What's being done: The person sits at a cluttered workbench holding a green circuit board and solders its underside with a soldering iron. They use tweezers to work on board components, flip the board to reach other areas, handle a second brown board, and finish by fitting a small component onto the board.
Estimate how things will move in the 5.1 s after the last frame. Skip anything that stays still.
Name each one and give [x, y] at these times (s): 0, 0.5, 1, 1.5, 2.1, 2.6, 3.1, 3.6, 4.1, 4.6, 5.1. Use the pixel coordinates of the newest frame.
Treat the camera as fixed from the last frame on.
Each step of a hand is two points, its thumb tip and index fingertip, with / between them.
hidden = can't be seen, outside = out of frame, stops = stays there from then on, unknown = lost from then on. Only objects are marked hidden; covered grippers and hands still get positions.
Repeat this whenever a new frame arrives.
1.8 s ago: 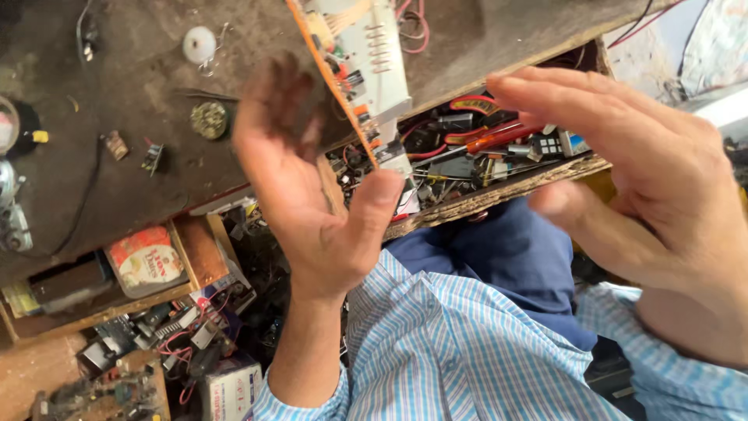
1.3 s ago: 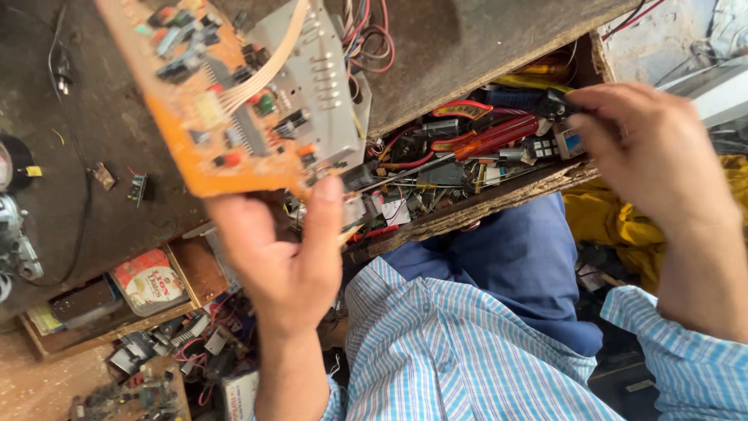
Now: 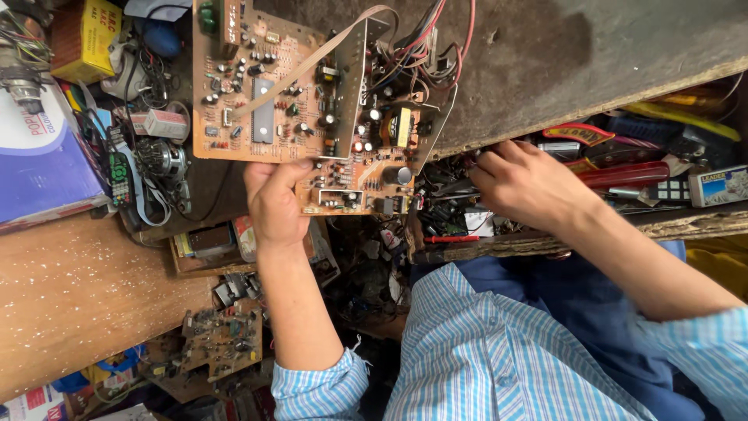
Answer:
large green and orange circuit board: [310, 105] [309, 97] [318, 92] [308, 106] [306, 110] [310, 105] [308, 99] [309, 99] [305, 99] [319, 104] [319, 112]
red and yellow handled long-nose pliers: hidden [575, 141] [473, 127] [438, 120] [421, 118] [424, 120] [415, 112] [419, 109] [461, 126] [454, 126] [423, 114]
left hand: [300, 162]/[309, 142] [291, 147]/[298, 126] [310, 154]/[319, 135] [307, 160]/[317, 143] [336, 169]/[328, 145] [353, 164]/[331, 130] [357, 150]/[332, 119] [360, 148]/[335, 115] [346, 137]/[335, 114] [377, 150]/[351, 130] [377, 154]/[350, 137]
right hand: [492, 198]/[479, 173] [573, 149]/[549, 129] [470, 155]/[497, 153] [443, 138]/[462, 132] [420, 131]/[456, 129] [430, 141]/[462, 132] [421, 118]/[459, 131] [427, 118]/[466, 132] [479, 140]/[518, 152] [448, 148]/[467, 142] [431, 135]/[465, 136]

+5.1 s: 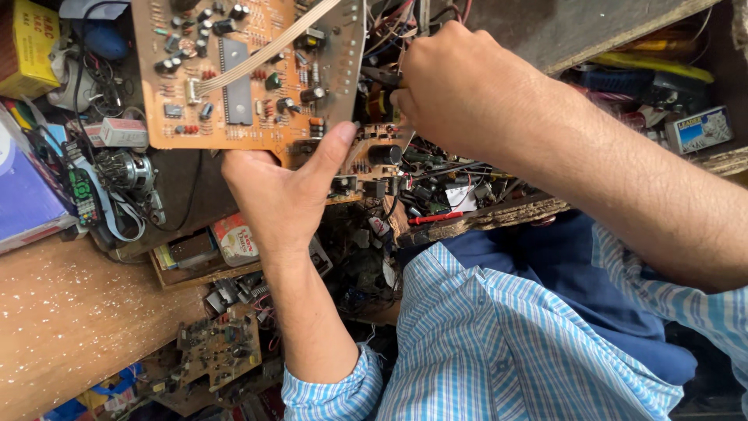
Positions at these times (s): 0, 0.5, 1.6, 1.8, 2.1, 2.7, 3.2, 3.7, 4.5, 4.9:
large green and orange circuit board: [278, 84] [271, 84] [282, 69] [288, 71] [299, 52] [315, 52] [310, 72] [325, 97] [529, 88] [454, 127]
red and yellow handled long-nose pliers: [392, 78] [391, 79] [512, 148] [484, 135] [450, 68] [474, 82] [493, 93] [584, 132] stops
left hand: [346, 125]/[316, 110] [336, 127]/[308, 111] [325, 105]/[303, 86] [333, 112]/[310, 94] [352, 94]/[319, 67] [377, 100]/[344, 82] [362, 112]/[330, 88] [429, 157]/[380, 142] [417, 161]/[417, 137] [345, 192]/[338, 160]
right hand: [404, 102]/[439, 99] [401, 93]/[427, 95] [519, 169]/[510, 145] [495, 153]/[493, 145] [470, 86]/[461, 74] [450, 83]/[447, 76] [504, 114]/[502, 93] [429, 231]/[462, 78] [630, 80]/[664, 24] [514, 136]/[576, 43]

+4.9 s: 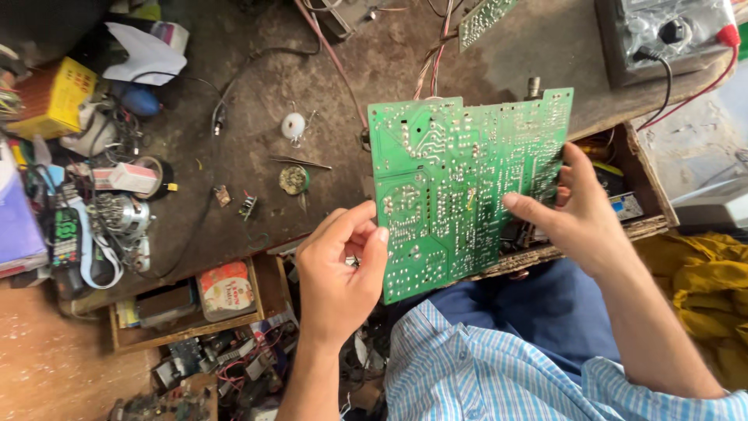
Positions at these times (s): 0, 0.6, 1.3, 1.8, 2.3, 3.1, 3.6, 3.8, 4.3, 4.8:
large green and orange circuit board: [467, 187] [463, 166] [547, 160] [568, 152] [510, 152] [554, 145] [546, 156] [494, 170] [450, 172] [436, 163]
left hand: [383, 229]/[381, 202] [382, 203]/[387, 192] [526, 190]/[422, 93] [444, 134]/[426, 119] [492, 132]/[485, 113] [500, 108]/[491, 68] [445, 131]/[435, 92] [442, 146]/[423, 123] [404, 156]/[425, 154] [391, 174]/[410, 171]
right hand: [508, 200]/[546, 140] [506, 162]/[580, 104] [486, 191]/[473, 118] [438, 212]/[432, 155] [421, 220]/[419, 172] [487, 180]/[482, 132] [507, 164]/[498, 126] [486, 187]/[477, 154] [482, 187]/[518, 137] [469, 178]/[504, 128]

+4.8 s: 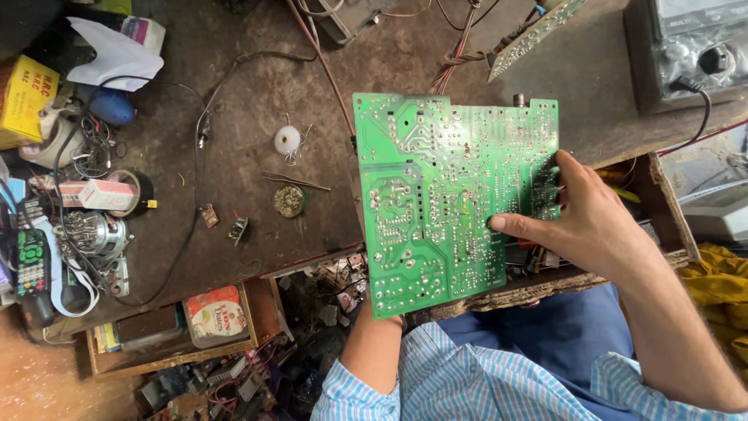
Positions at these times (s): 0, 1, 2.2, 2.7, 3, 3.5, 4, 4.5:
large green and orange circuit board: [453, 196] [459, 176] [467, 202] [462, 196] [457, 191] [454, 187] [435, 197] [456, 189]
wooden tool drawer: [543, 257] [543, 257] [543, 257] [543, 257] [543, 257] [543, 257] [544, 222] [595, 177]
left hand: [401, 203]/[421, 199] [396, 183]/[419, 169] [414, 186]/[440, 177] [424, 188]/[448, 179] [422, 192]/[443, 182] [409, 177]/[431, 158] [403, 180]/[428, 158] [417, 185]/[439, 175]
right hand: [496, 224]/[531, 163] [500, 210]/[565, 163] [521, 217]/[566, 146] [520, 217]/[572, 144] [508, 217]/[564, 140] [518, 333]/[545, 308] [449, 264]/[508, 229] [438, 198]/[446, 190]

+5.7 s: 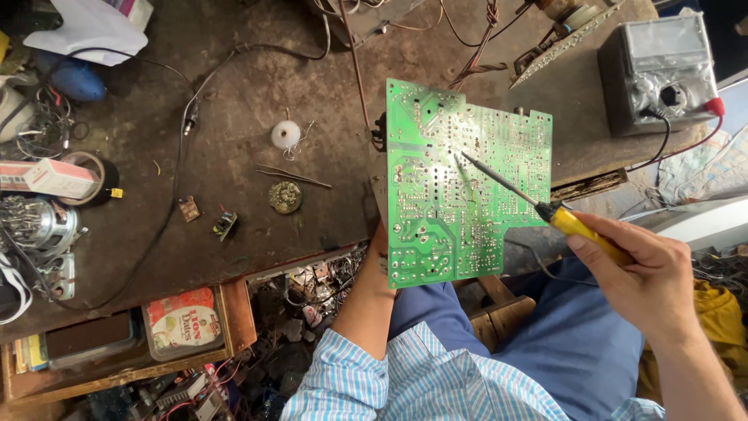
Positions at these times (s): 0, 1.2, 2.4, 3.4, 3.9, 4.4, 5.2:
large green and orange circuit board: [465, 181] [467, 182] [472, 175] [420, 152] stops
yellow-handled soldering iron: [554, 216] [548, 220] [584, 236] [601, 227] [549, 251] hidden hidden
left hand: [415, 175]/[442, 164] [420, 183]/[443, 172] [427, 179]/[440, 170] [436, 213]/[440, 209] [521, 230]/[523, 220] [512, 229]/[513, 215] [575, 332]/[588, 320]
right hand: [576, 241]/[583, 214] [569, 244]/[571, 223] [518, 261]/[541, 272] [549, 235]/[566, 249] [523, 255]/[526, 249] [474, 203]/[476, 187] [587, 332]/[563, 325]

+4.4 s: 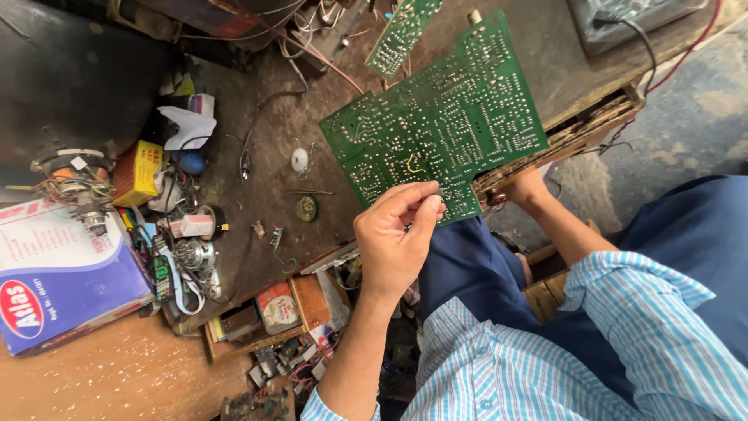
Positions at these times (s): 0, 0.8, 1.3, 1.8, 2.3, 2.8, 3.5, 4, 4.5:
small dark electronic component: hidden [527, 285] [595, 381] [691, 365] outside hidden hidden hidden hidden
mustard yellow cloth: [623, 288] [623, 288] [623, 288] [623, 288] outside outside outside outside outside
left hand: [435, 200]/[435, 185] [512, 291]/[526, 278] [574, 377]/[600, 370] [685, 357]/[704, 355] outside outside outside outside outside
right hand: [478, 167]/[478, 150] [566, 289]/[543, 284] [613, 393]/[597, 384] [709, 374]/[694, 365] outside outside outside outside outside

